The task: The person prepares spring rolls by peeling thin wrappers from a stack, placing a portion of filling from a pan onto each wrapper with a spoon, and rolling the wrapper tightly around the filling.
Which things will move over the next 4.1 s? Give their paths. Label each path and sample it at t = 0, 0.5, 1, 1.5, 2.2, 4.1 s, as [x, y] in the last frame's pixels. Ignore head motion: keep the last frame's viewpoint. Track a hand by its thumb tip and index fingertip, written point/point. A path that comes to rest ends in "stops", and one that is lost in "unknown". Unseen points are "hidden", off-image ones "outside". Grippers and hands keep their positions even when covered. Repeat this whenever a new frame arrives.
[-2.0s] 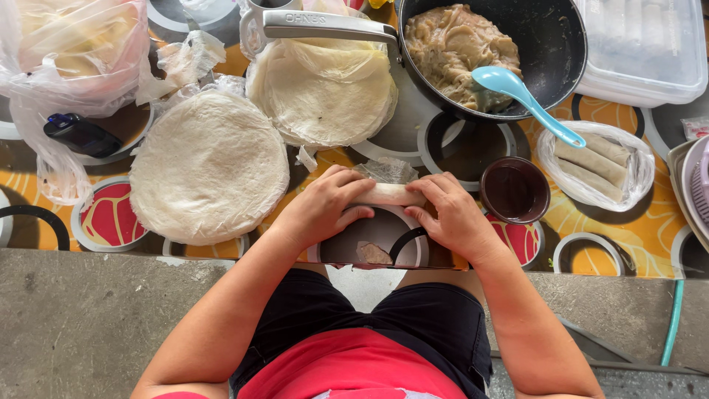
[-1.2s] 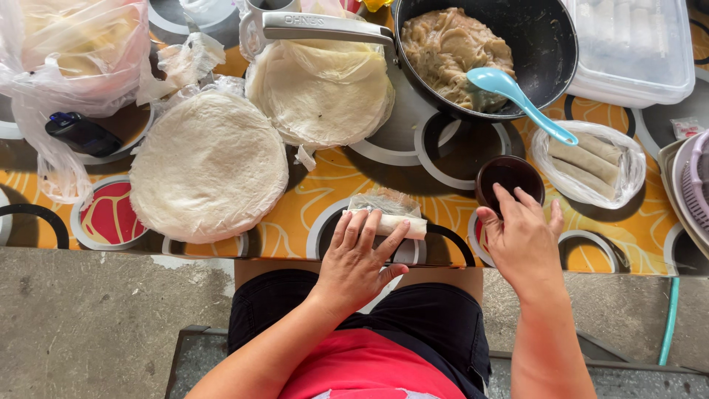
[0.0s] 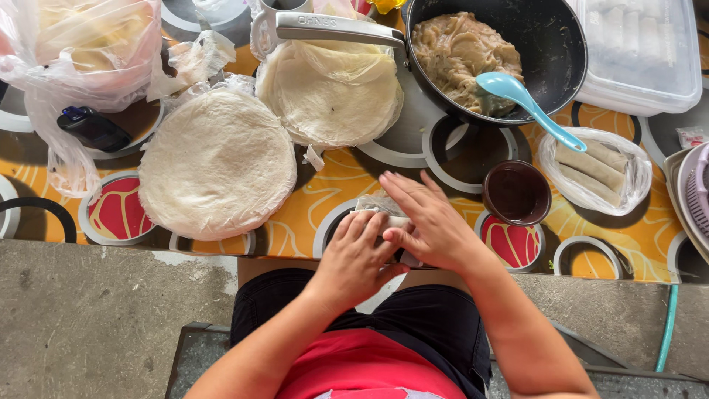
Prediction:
white spring roll: [388, 223] [398, 213] [403, 205] [401, 193] [461, 196] [587, 146]
left hand: [406, 268]/[401, 226] [368, 211]/[377, 203] [372, 208]/[397, 199] [388, 201]/[396, 176] [367, 179]/[387, 179] [275, 194]/[266, 174]
right hand: [384, 235]/[386, 178] [428, 219]/[428, 213] [423, 215]/[408, 199] [414, 200]/[412, 183] [470, 216]/[471, 190] unknown

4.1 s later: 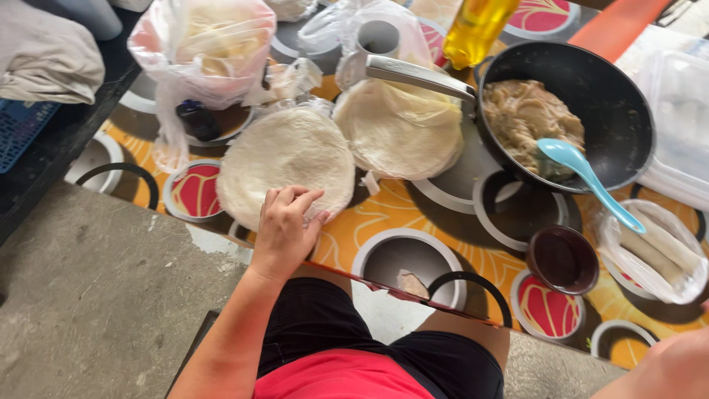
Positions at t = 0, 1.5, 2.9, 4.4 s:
thin round wrapper: [287, 164] [282, 163] [299, 169] [436, 199]
left hand: [328, 212]/[324, 192] [314, 195]/[309, 183] [252, 200]/[240, 167] [368, 218]/[359, 175]

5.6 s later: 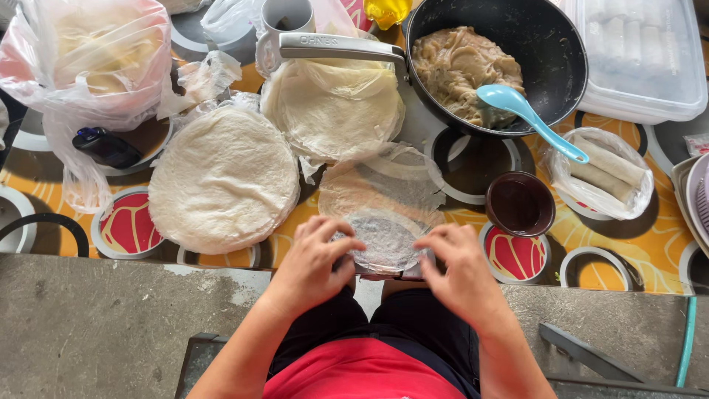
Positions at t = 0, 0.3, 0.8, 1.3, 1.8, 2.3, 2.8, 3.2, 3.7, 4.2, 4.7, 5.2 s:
thin round wrapper: [382, 208] [383, 209] [386, 220] [385, 220] [370, 215] stops
thin pale wrapper sheet: hidden hidden hidden [339, 107] [335, 103] [328, 100] [326, 100] [333, 110] [351, 114] [390, 72] [408, 144] [370, 238]
left hand: [349, 249]/[357, 232] [356, 263]/[361, 255] [359, 267]/[364, 251] [353, 144]/[348, 131] [318, 103]/[322, 99] [297, 88]/[304, 83] [289, 86]/[296, 83] [328, 111]/[309, 80] [316, 120]/[309, 121] [341, 126]/[329, 98] [361, 186]/[380, 157] [367, 219]/[394, 195]
right hand: [427, 251]/[427, 234] [410, 262]/[410, 255] [411, 280]/[409, 265] [425, 259]/[422, 249] [372, 177]/[367, 167] [335, 142]/[335, 135] [322, 136]/[322, 131] [347, 100]/[346, 99] [379, 60]/[377, 62] outside [427, 106]/[414, 61] [416, 185]/[411, 174]

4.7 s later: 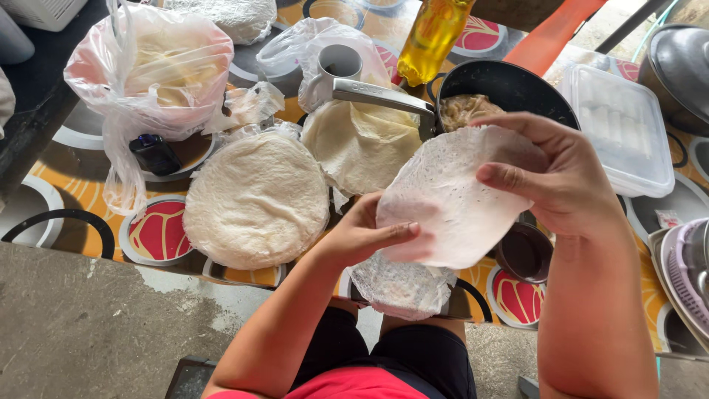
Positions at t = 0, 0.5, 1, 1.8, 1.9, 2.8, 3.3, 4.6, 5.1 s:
thin pale wrapper sheet: [460, 197] [411, 278] [421, 356] outside [357, 396] [295, 348] [313, 305] [402, 334] [407, 269]
torn wrapper piece: hidden hidden hidden hidden hidden [431, 224] [331, 137] stops
left hand: [408, 228]/[424, 204] [418, 259]/[439, 240] [433, 319]/[460, 325] [404, 389]/[408, 396] [396, 394]/outside [271, 303]/[298, 321] [260, 282]/[329, 253] [384, 327]/[381, 292] [372, 244]/[371, 212]
right hand: [494, 170]/[484, 132] [461, 234]/[457, 224] [446, 315]/[428, 291] [396, 396]/[380, 326] [401, 385]/[386, 338] [424, 204]/[419, 196] [315, 314]/[337, 290] [437, 317]/[447, 297] [453, 257]/[465, 239]

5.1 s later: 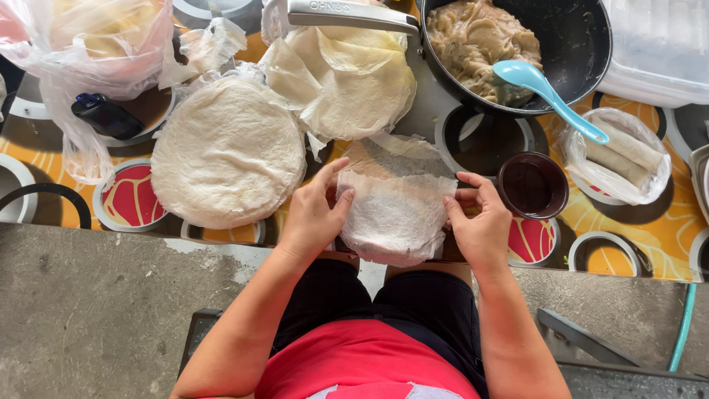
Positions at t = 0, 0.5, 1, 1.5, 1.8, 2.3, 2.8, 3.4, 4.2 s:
light blue plastic spoon: [545, 92] [545, 92] [540, 81] [531, 71] [522, 83] [519, 92] [516, 92] [524, 72] [524, 72]
left hand: [351, 194]/[346, 159] [353, 201]/[352, 178] [370, 264]/[392, 232] [371, 269]/[387, 235] [372, 265]/[387, 235] [372, 266]/[386, 234] [370, 263]/[382, 233] stops
right hand: [445, 197]/[458, 175] [459, 196]/[469, 174] [543, 94]/[551, 87] [552, 81]/[542, 71] [543, 94]/[539, 93] [544, 99]/[536, 102] [528, 94]/[524, 90] [531, 78]/[531, 77] [530, 79]/[529, 76]

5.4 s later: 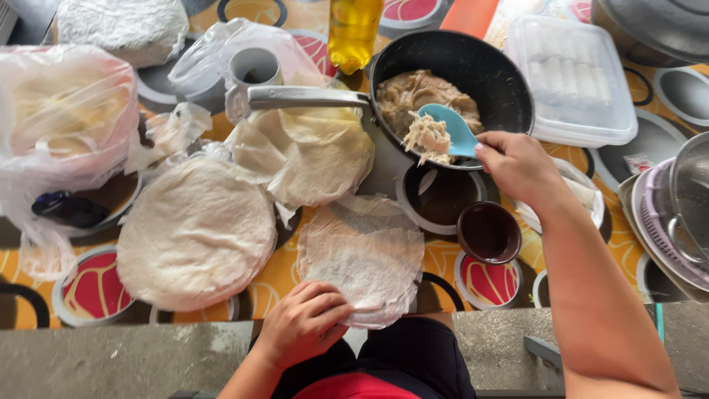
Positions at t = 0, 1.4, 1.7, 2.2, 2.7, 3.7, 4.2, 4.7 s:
light blue plastic spoon: [468, 141] [389, 266] [394, 267] [390, 262] [402, 270] [432, 276] [397, 296] [429, 268]
right hand: [480, 150]/[474, 146] [412, 280]/[397, 260] [416, 283]/[404, 261] [409, 278]/[395, 258] [428, 279]/[402, 264] [462, 301]/[433, 273] [423, 326]/[403, 293] [449, 295]/[441, 265]

